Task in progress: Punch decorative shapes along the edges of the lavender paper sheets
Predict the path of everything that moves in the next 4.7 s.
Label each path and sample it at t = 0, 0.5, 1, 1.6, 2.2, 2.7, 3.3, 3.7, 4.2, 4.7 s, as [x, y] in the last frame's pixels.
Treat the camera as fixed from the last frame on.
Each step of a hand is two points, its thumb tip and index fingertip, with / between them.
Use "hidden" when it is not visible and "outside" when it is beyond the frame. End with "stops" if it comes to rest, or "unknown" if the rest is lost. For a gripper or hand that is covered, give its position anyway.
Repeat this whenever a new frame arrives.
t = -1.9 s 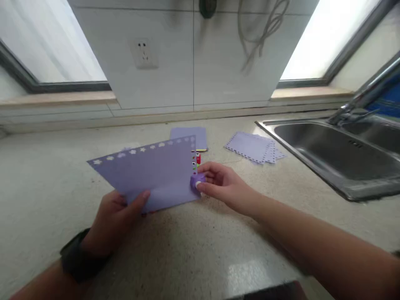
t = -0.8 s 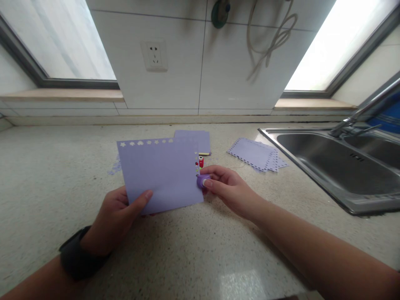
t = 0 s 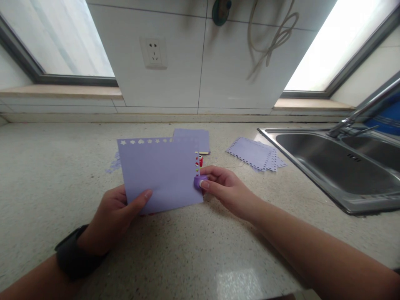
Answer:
purple craft punch: [200, 182] [199, 182] [199, 183] [200, 183] [200, 183] [201, 184] [202, 185] [201, 186] [202, 181] [217, 165]
left hand: [152, 190]/[154, 194] [153, 190]/[154, 193] [153, 190]/[154, 192] [154, 191]/[154, 193] [153, 192]/[154, 190] [155, 192]/[156, 190] [153, 192]/[156, 189] [153, 192]/[155, 187] [152, 188]/[152, 183] [153, 186]/[149, 195]
right hand: [199, 182]/[197, 176] [197, 185]/[197, 177] [196, 189]/[197, 179] [197, 189]/[195, 182] [196, 189]/[194, 183] [196, 189]/[197, 184] [194, 190]/[200, 186] [192, 191]/[200, 187] [199, 185]/[198, 183] [218, 159]/[215, 166]

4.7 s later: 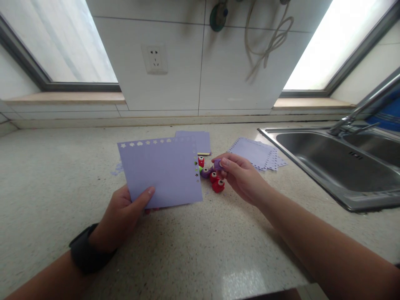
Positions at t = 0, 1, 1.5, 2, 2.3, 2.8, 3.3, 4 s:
lavender paper sheet: [162, 172] [154, 163] stops
purple craft punch: [218, 165] [205, 191] [201, 198] stops
left hand: [158, 186]/[154, 195] [154, 181]/[150, 186] [153, 182]/[150, 184] stops
right hand: [219, 159]/[216, 166] [204, 198]/[202, 188] [200, 204]/[200, 197] [218, 165]/[215, 165] [219, 166]/[214, 166] [221, 166]/[219, 166] [218, 183]/[225, 183] [223, 196]/[223, 185]

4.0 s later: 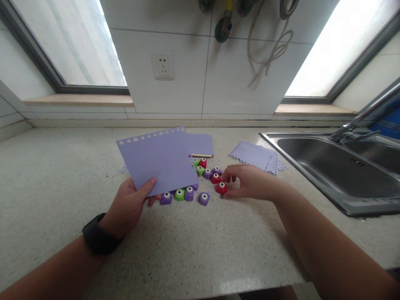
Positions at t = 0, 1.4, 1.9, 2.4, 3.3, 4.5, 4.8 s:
lavender paper sheet: [159, 162] [142, 199] [132, 206] [128, 211] hidden [161, 169] [162, 168]
red craft punch: [221, 188] [217, 176] [211, 185] [211, 189] [209, 189] [207, 183] [207, 183]
left hand: [158, 179]/[157, 180] [150, 192]/[157, 183] [141, 196]/[154, 184] [144, 197]/[154, 186] unknown
right hand: [224, 197]/[225, 186] [214, 189]/[217, 170] [209, 195]/[209, 182] [209, 199]/[208, 185] [208, 200]/[207, 186] [204, 192]/[204, 178] [205, 192]/[204, 178]

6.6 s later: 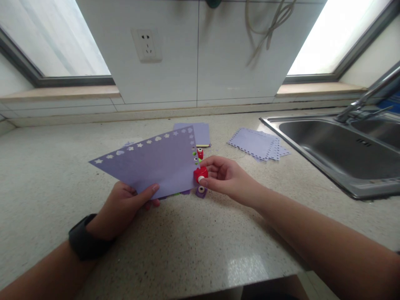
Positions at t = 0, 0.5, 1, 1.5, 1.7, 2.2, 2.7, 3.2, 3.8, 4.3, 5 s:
left hand: [161, 186]/[154, 202] [161, 186]/[153, 201] [162, 187]/[154, 201] [162, 186]/[154, 201] [162, 186]/[154, 199] [161, 184]/[155, 192] [160, 186]/[153, 199] [161, 186]/[153, 197] [161, 186]/[152, 201] unknown
right hand: [197, 182]/[199, 170] [196, 183]/[198, 171] [195, 185]/[196, 172] [197, 176]/[204, 168] [197, 173]/[205, 170] [197, 182]/[198, 169] [199, 190]/[200, 174] [197, 187]/[198, 176] [196, 186]/[199, 175] [196, 187]/[199, 175] [195, 193]/[201, 176]

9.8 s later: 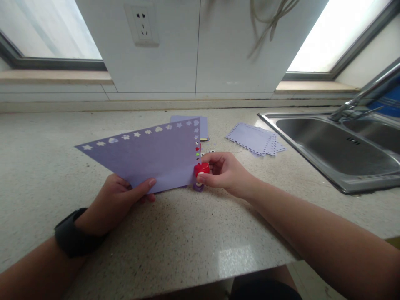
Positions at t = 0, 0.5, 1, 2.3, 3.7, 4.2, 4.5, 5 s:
lavender paper sheet: [153, 157] [153, 157] [154, 157] [155, 163] [158, 159] [156, 157] [156, 166] [153, 149]
red craft punch: [201, 171] [201, 171] [201, 171] [203, 174] [196, 171] [196, 170] [196, 171] [207, 156]
left hand: [158, 181]/[149, 192] [157, 181]/[149, 193] [157, 181]/[149, 193] [158, 183]/[149, 200] [154, 179]/[149, 187] [154, 179]/[149, 186] [153, 176]/[145, 186] [150, 172]/[146, 180]
right hand: [195, 185]/[195, 169] [195, 184]/[195, 170] [194, 180]/[196, 170] [194, 190]/[203, 174] [191, 175]/[190, 176] [190, 173]/[189, 175] [190, 176]/[190, 175] [205, 153]/[201, 155]

